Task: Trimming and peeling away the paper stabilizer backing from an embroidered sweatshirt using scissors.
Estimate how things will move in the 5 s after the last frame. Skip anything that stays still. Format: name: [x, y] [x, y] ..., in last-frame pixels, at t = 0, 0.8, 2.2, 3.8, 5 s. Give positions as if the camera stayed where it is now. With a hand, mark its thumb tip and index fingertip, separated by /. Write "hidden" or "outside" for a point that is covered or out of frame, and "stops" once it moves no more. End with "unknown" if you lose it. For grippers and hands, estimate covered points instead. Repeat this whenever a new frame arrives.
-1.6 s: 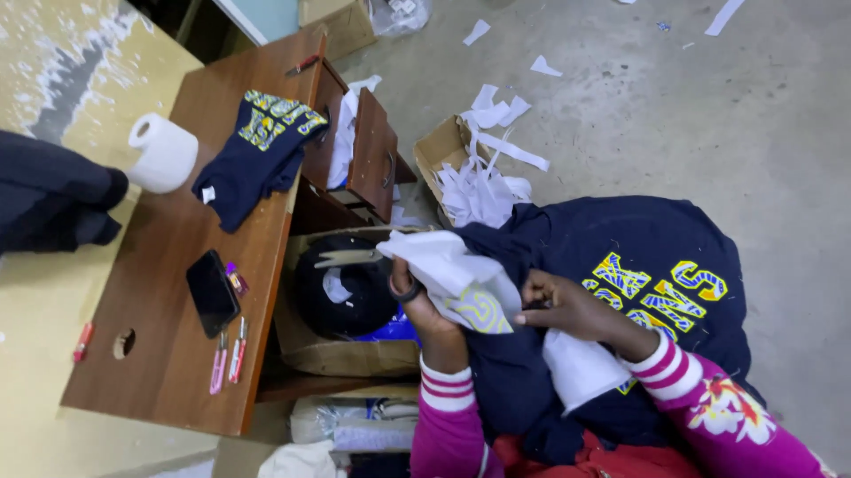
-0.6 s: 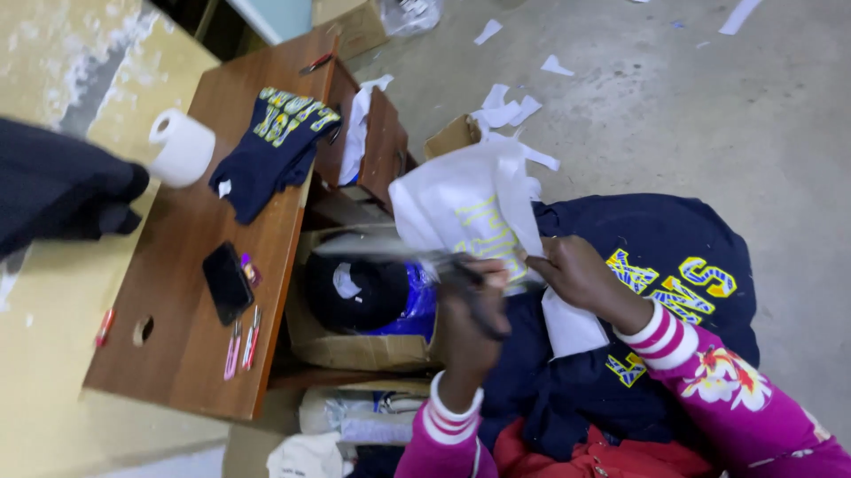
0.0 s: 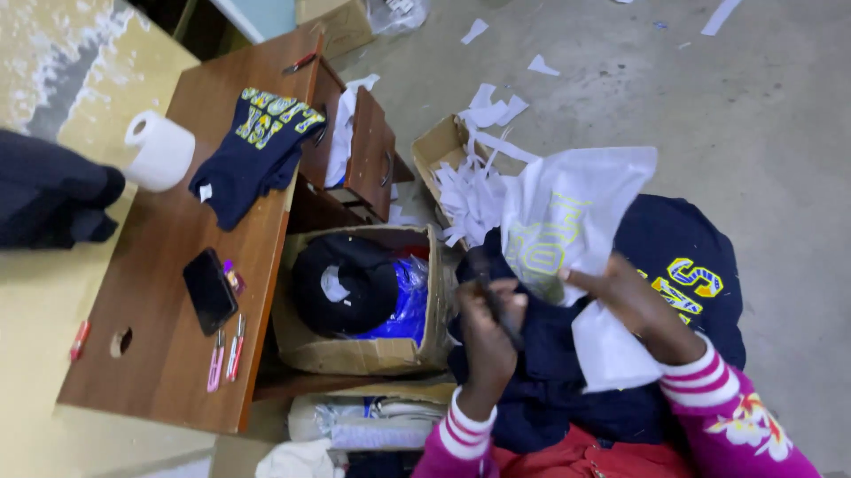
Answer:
black-handled scissors: [487, 292] [440, 311] [418, 222] [610, 278] [455, 150]
navy embroidered sweatshirt with white backing: [545, 312] [536, 331] [540, 339] [530, 297] [528, 281]
large white paper offcut: [614, 352] [696, 389] [659, 435] [823, 305] hidden
white paper strip: hidden hidden [446, 283] [561, 386] [484, 201]
left hand: [522, 299]/[502, 290] [469, 338]/[456, 326] [416, 252]/[403, 243] [588, 311]/[568, 301] [471, 173]/[458, 173]
right hand: [565, 266]/[554, 249] [620, 315]/[594, 313] [627, 347]/[617, 340] [835, 319]/[822, 316] [555, 211]/[542, 214]

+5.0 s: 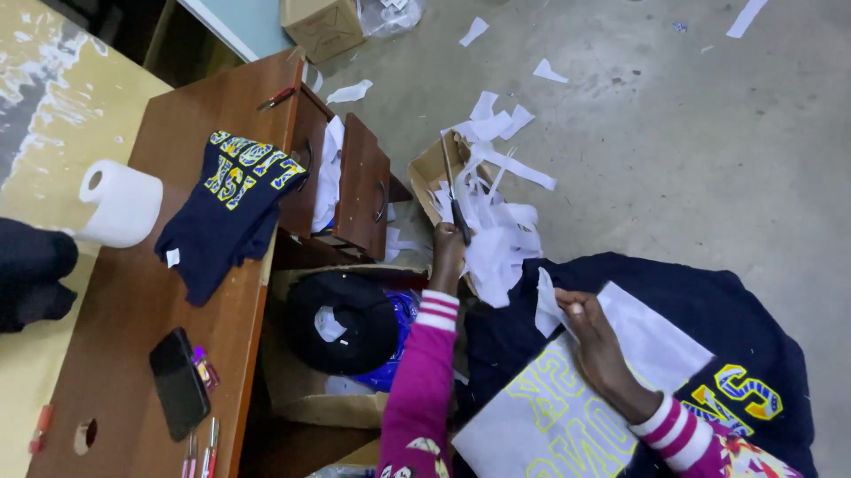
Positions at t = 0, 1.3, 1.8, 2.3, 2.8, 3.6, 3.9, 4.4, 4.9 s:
black-handled scissors: [455, 206] [447, 408] [432, 440] outside outside outside outside outside outside
navy embroidered sweatshirt with white backing: [545, 392] [546, 440] [542, 450] [555, 451] [550, 462] [540, 463] [535, 463] stops
white paper strip: [489, 266] [484, 243] stops
left hand: [474, 232]/[459, 232] [472, 459]/[462, 434] outside/[448, 451] outside outside outside outside outside outside
right hand: [578, 307]/[560, 302] [533, 371]/[523, 367] outside outside outside outside outside outside outside

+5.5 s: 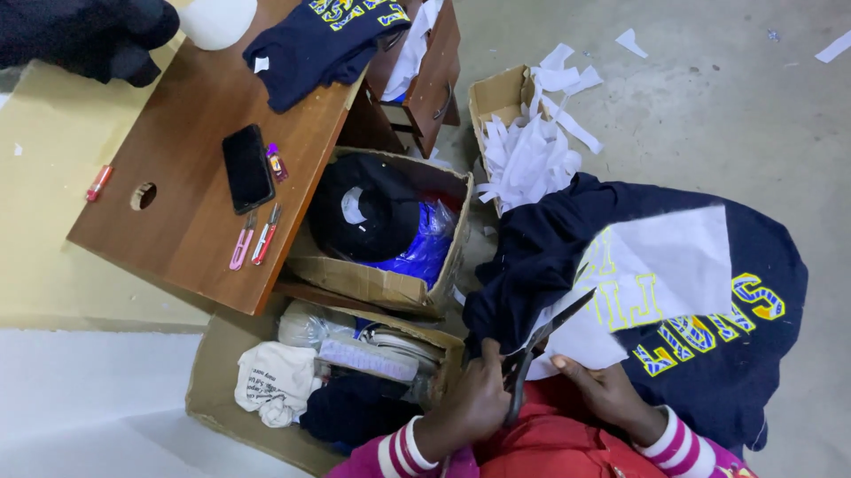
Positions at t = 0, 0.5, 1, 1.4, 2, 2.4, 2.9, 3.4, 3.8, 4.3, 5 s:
black-handled scissors: [532, 345] [531, 331] [519, 214] [674, 208] [523, 277] [633, 323] [562, 330] [527, 413] [539, 392] [552, 374] [557, 376]
navy embroidered sweatshirt with white backing: [572, 279] [576, 275] [588, 284] [604, 283] [567, 256] [583, 263] [593, 281] [594, 293] [585, 287] [567, 293] [561, 290]
small white paper offcuts: hidden hidden [597, 381] [623, 430] [634, 374] [638, 350] [623, 388] [636, 397] [629, 394] [595, 410] [583, 419]
left hand: [512, 383]/[504, 361] [518, 367]/[501, 353] [518, 246]/[499, 222] [638, 229]/[640, 201] [561, 308]/[569, 277] [624, 359]/[615, 320] [555, 370]/[544, 348] [482, 453]/[489, 423] [526, 434]/[518, 363] [525, 413]/[522, 391] [531, 416]/[528, 386]
right hand: [558, 361]/[544, 336] [551, 366]/[537, 336] [634, 371]/[609, 394] [585, 375]/[611, 411] [630, 330]/[622, 336] [650, 345]/[628, 329] [643, 358]/[643, 367] [645, 347]/[621, 365] [643, 352]/[620, 366] [619, 392]/[605, 367] [596, 387]/[584, 370]

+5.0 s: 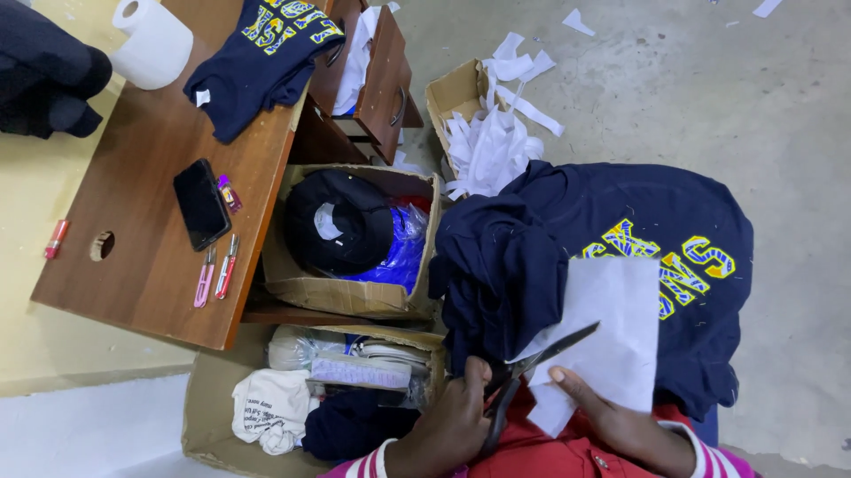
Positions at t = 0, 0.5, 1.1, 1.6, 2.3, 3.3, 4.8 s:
black-handled scissors: [519, 368] [508, 359] [491, 346] [507, 364] [491, 326] outside [547, 203]
navy embroidered sweatshirt with white backing: [519, 281] [508, 282] [503, 279] [502, 284] [504, 286] [266, 413] [373, 360]
navy ISK LIONS sweatshirt: [665, 252] [665, 252] [665, 252] [665, 252] [665, 252] [665, 252] [641, 247]
small white paper offcuts: [551, 406] [550, 403] [600, 399] [589, 399] [575, 386] [565, 232] hidden
left hand: [497, 412]/[492, 382] [493, 409]/[484, 385] [449, 374]/[460, 369] [485, 411]/[478, 381] [497, 364]/[482, 346] [233, 395]/[202, 381] [548, 229]/[541, 206]
right hand: [558, 373]/[547, 357] [541, 372]/[532, 340] [600, 380]/[576, 334] [570, 370]/[578, 382] [570, 385]/[550, 354] [561, 240]/[556, 231] [610, 296]/[616, 262]

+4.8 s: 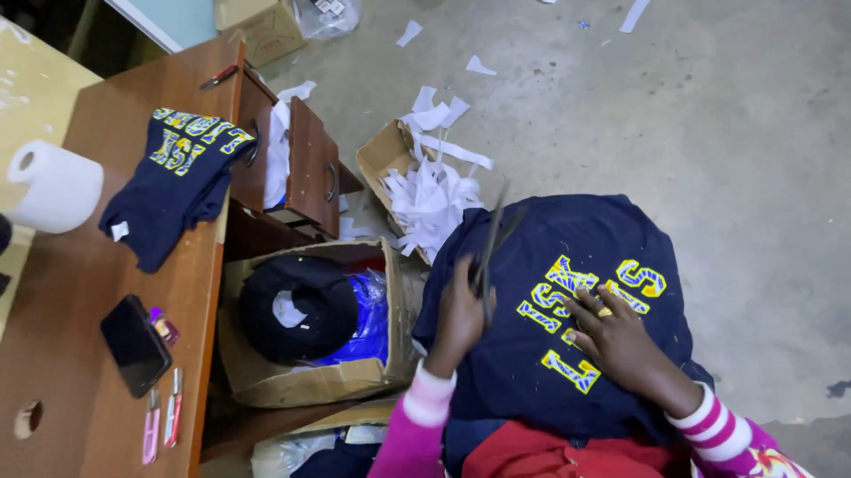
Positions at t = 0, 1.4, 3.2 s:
black-handled scissors: [485, 263] [580, 335] [535, 333]
navy ISK LIONS sweatshirt: [572, 305] [565, 327] [547, 330]
left hand: [493, 287]/[481, 266] [581, 388]/[576, 346] [544, 371]/[534, 342]
right hand: [569, 336]/[565, 302] [564, 314]/[572, 314] [617, 240]/[595, 208]

